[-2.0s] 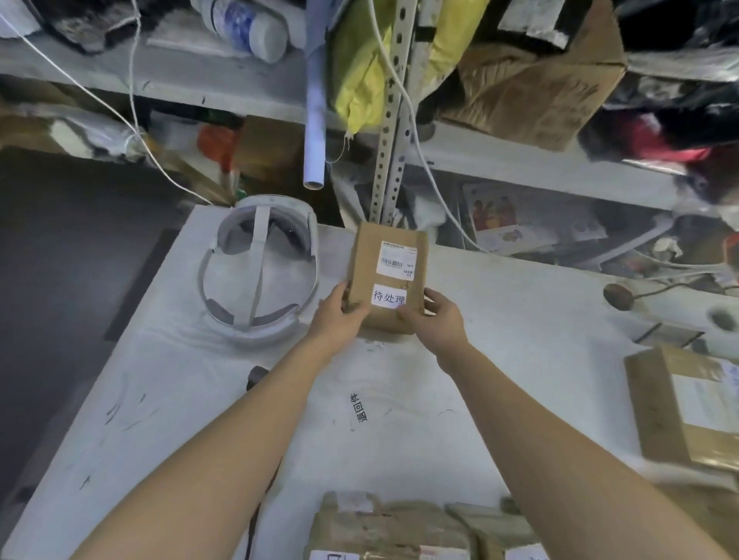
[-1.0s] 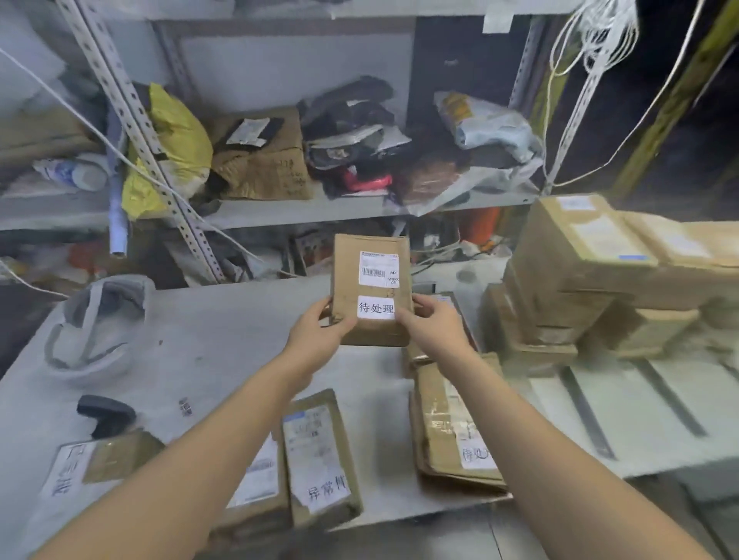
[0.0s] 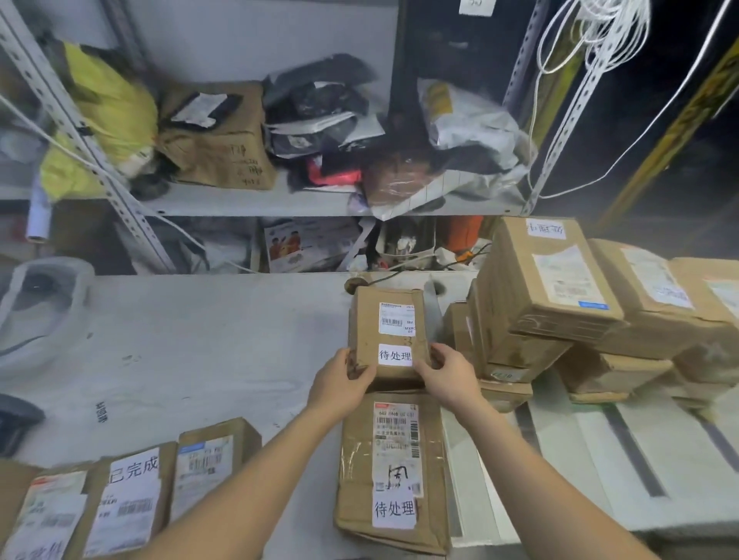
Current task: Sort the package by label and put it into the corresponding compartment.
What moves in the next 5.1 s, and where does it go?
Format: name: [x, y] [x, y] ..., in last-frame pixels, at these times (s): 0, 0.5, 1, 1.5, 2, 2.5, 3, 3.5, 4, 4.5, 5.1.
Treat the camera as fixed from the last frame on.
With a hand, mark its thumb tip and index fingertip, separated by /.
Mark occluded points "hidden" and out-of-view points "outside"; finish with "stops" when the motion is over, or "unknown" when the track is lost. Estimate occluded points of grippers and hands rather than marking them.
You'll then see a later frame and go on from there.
small box labeled 已完成: [129, 502] [129, 502] [129, 502] [129, 502] [159, 472] [158, 467] [254, 438] [653, 543] [689, 495] [617, 448] [616, 450]
narrow box with blue-marked label 异常件: [211, 465] [211, 465] [211, 465] [211, 465] [235, 462] [247, 444] [378, 440] outside outside [734, 454] [724, 443]
left hand: [376, 362]/[356, 344] [276, 481]/[250, 413] outside outside/[44, 547] [150, 545]/[73, 533] [146, 559]/[71, 525] outside/[168, 504] outside outside [705, 494]/[643, 457] outside/[691, 473]
right hand: [414, 356]/[426, 345] [407, 450]/[404, 406] [308, 542]/[303, 475] outside/[215, 515] outside/[222, 522] outside/[243, 497] outside/[412, 532] outside outside outside outside

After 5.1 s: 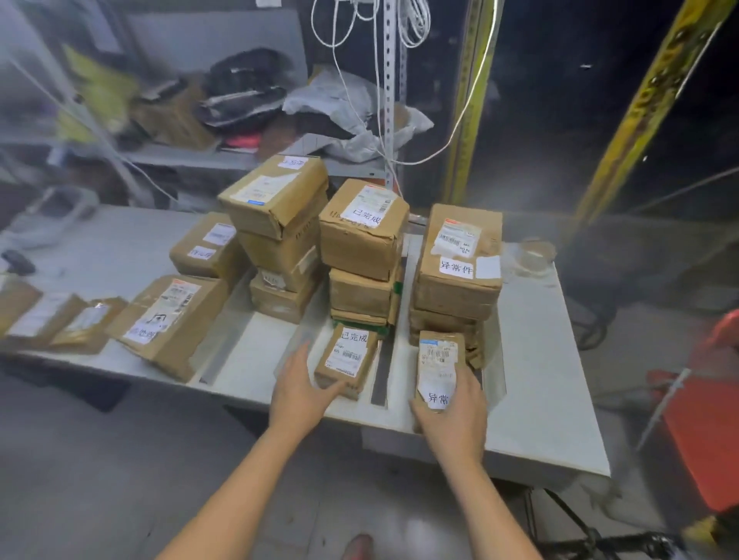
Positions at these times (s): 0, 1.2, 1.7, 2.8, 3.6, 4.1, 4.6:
narrow box with blue-marked label 异常件: [440, 371] hidden hidden [411, 390] stops
larger clear-taped box labeled 已完成: outside outside outside outside [57, 218] [301, 292] [349, 318]
yellow-taped box labeled 异常件: [2, 304] [2, 304] [0, 305] outside [101, 266] [352, 341] [447, 353]
left hand: [347, 380]/[307, 340] outside outside outside outside [241, 348]/[217, 283] [347, 362]/[305, 320]
right hand: [411, 396]/[454, 364] outside outside outside outside/[9, 283] [264, 359]/[318, 353] [406, 369]/[444, 363]

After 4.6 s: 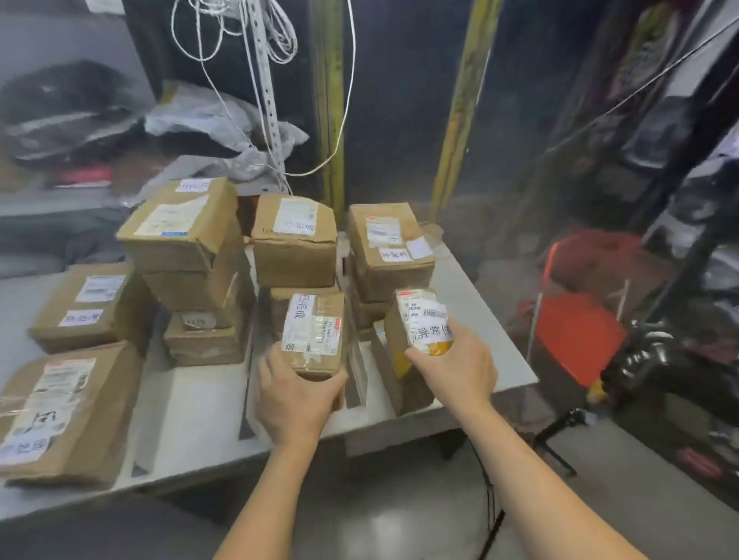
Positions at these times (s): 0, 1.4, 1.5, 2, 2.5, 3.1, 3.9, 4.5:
small box with red-marked label 待处理: outside outside outside outside outside outside outside [8, 383]
small yellow-taped box labeled 处理中: outside outside outside outside outside outside outside [177, 371]
left hand: [344, 366]/[283, 341] outside outside outside outside outside outside [13, 414]/outside
right hand: [405, 347]/[431, 331] [103, 391]/[101, 326] [10, 417]/[15, 353] outside outside outside outside [110, 401]/[172, 371]

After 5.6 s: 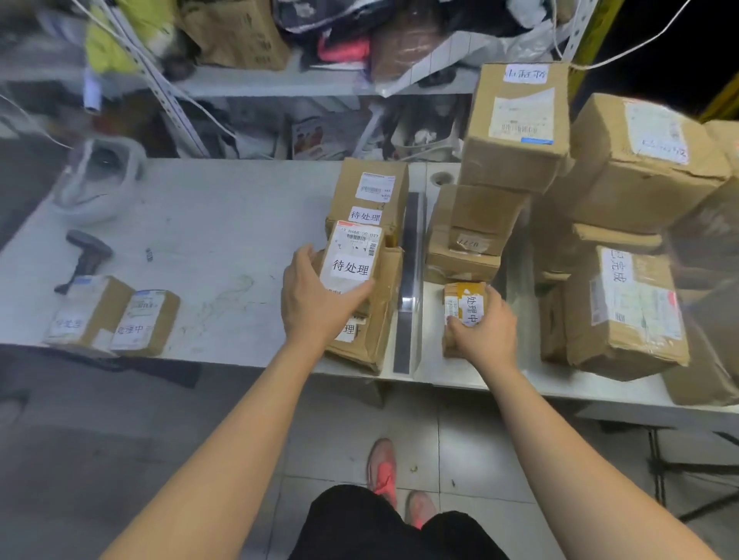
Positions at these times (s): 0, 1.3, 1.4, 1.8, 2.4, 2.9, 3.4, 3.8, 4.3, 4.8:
small box with red-marked label 待处理: [351, 260] [374, 262] stops
small yellow-taped box labeled 处理中: [465, 312] [449, 321] stops
small box with blue-marked label 待处理: [88, 313] [88, 313] [88, 313] [87, 310] [76, 303] [74, 264] [145, 229] [285, 224] [340, 217] [343, 217]
small box with blue-marked label 处理中: [146, 322] [146, 322] [146, 322] [145, 317] [164, 313] [155, 303] [239, 296] [409, 353] [479, 309] [487, 289]
left hand: [372, 280]/[314, 245] [0, 349]/outside [7, 346]/outside [70, 335]/[42, 317] [44, 325]/[34, 312] [26, 289]/[16, 267] [89, 271]/[72, 237] [266, 281]/[224, 245] [347, 259]/[295, 229] [366, 257]/[312, 222]
right hand: [449, 318]/[482, 288] [87, 333]/[105, 285] [86, 335]/[103, 290] [78, 340]/[126, 302] [90, 327]/[150, 311] [71, 310]/[114, 313] [122, 315]/[197, 321] [330, 386]/[382, 389] [431, 328]/[476, 322] [458, 300]/[498, 297]

